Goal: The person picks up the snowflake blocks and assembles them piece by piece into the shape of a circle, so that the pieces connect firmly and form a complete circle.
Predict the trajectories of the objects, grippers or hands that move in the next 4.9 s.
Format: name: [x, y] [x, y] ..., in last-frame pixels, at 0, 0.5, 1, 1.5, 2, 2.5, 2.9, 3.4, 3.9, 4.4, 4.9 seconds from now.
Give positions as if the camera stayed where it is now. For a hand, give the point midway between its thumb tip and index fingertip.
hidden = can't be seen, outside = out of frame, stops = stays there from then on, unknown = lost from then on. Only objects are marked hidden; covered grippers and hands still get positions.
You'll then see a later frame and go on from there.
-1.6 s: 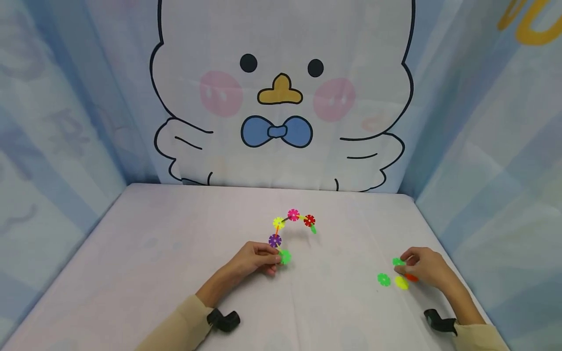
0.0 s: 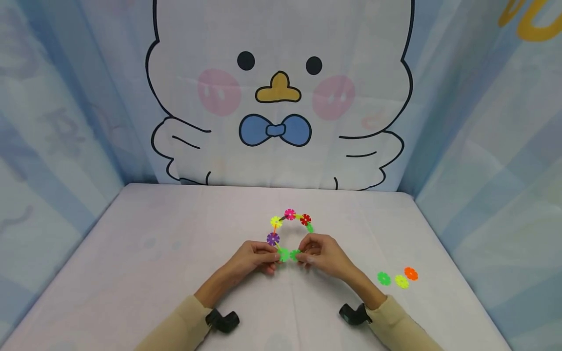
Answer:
green snowflake block: [384, 279] [384, 279] [384, 279] [384, 279] [384, 279] [383, 278] [383, 277] [385, 275] [367, 269] [331, 262] [305, 258]
right hand: [300, 255] [297, 258] [296, 258] [293, 259] [297, 256] [344, 259] [380, 275] [385, 277] [368, 264] [333, 258] [309, 255]

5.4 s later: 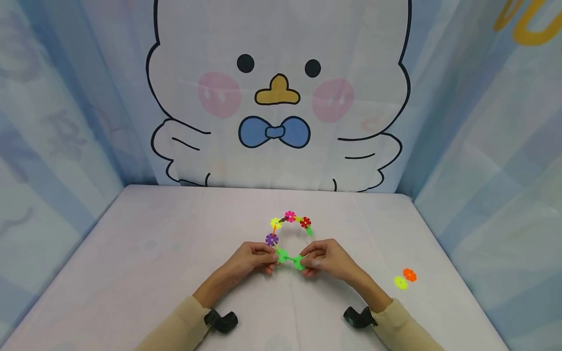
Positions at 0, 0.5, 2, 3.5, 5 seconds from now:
multicolored snowflake block chain: [276, 224] [274, 224] [301, 224] [297, 219] [295, 219]
green snowflake block: [291, 258] [289, 260] [285, 255] [282, 252] [282, 251]
green snowflake block: [299, 262] [297, 262] [288, 264] [287, 260] [286, 258]
yellow snowflake block: [400, 283] [400, 283] [400, 283] [401, 281] [321, 256]
right hand: [302, 260] [301, 259] [295, 262] [399, 281] [324, 256]

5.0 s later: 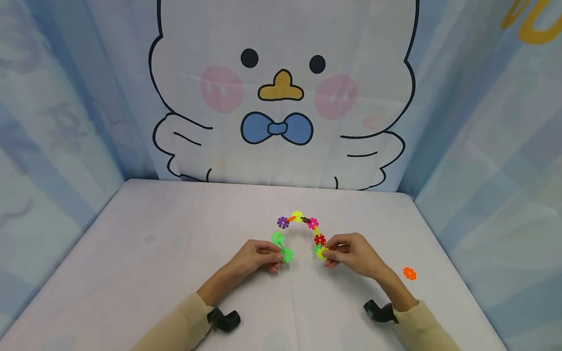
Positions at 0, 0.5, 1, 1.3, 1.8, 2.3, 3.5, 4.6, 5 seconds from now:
yellow snowflake block: [322, 253] [300, 257] [297, 256] stops
orange snowflake block: [409, 273] [409, 273] [409, 273] [409, 273] [409, 273] [409, 273] hidden [411, 272] [393, 263]
right hand: [325, 254] [302, 259] [297, 258] [297, 258] [297, 258] [295, 260] [351, 253] [411, 271] [393, 260]

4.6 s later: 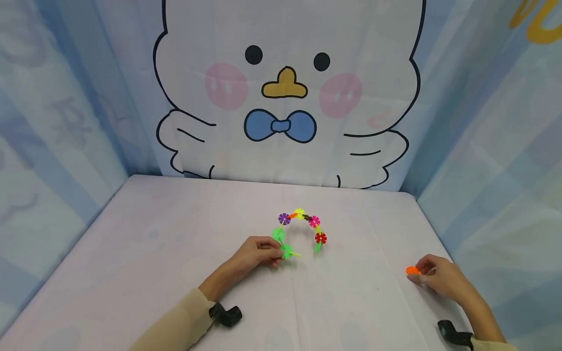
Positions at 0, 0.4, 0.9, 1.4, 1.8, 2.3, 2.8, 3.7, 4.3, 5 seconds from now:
green snowflake block: [283, 244] [282, 243] [282, 244] [282, 243] [283, 243] [283, 244] [282, 244] [280, 236] [273, 229] [275, 232]
green snowflake block: [287, 253] [287, 252] [287, 252] [286, 252] [287, 251] [287, 251] [287, 252] [281, 244] [274, 238] [277, 241]
yellow snowflake block: [296, 254] [296, 254] [295, 254] [296, 254] [296, 254] [296, 254] [296, 255] [289, 250] [282, 243] [285, 247]
orange snowflake block: [413, 271] [396, 263] [339, 255] [308, 254] [307, 256] [306, 257] [305, 258] [297, 255] [291, 248] [293, 252]
right hand: [413, 271] [396, 260] [341, 253] [311, 251] [310, 253] [310, 253] [309, 257] [300, 254] [317, 233] [312, 240]

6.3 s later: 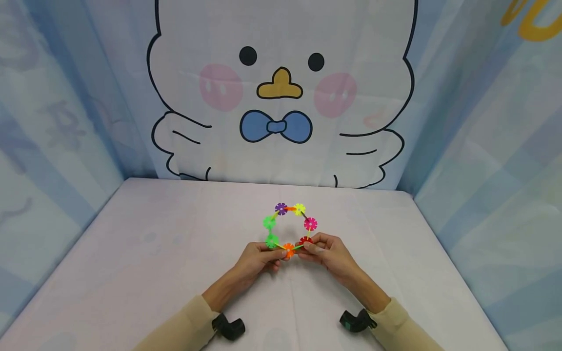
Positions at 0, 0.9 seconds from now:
multicolored snowflake block chain: [299, 209] [290, 222]
green snowflake block: [270, 232] [264, 243]
green snowflake block: [272, 241] [266, 252]
yellow snowflake block: [280, 247] [273, 257]
orange snowflake block: [288, 251] [282, 261]
left hand: [289, 252] [265, 252]

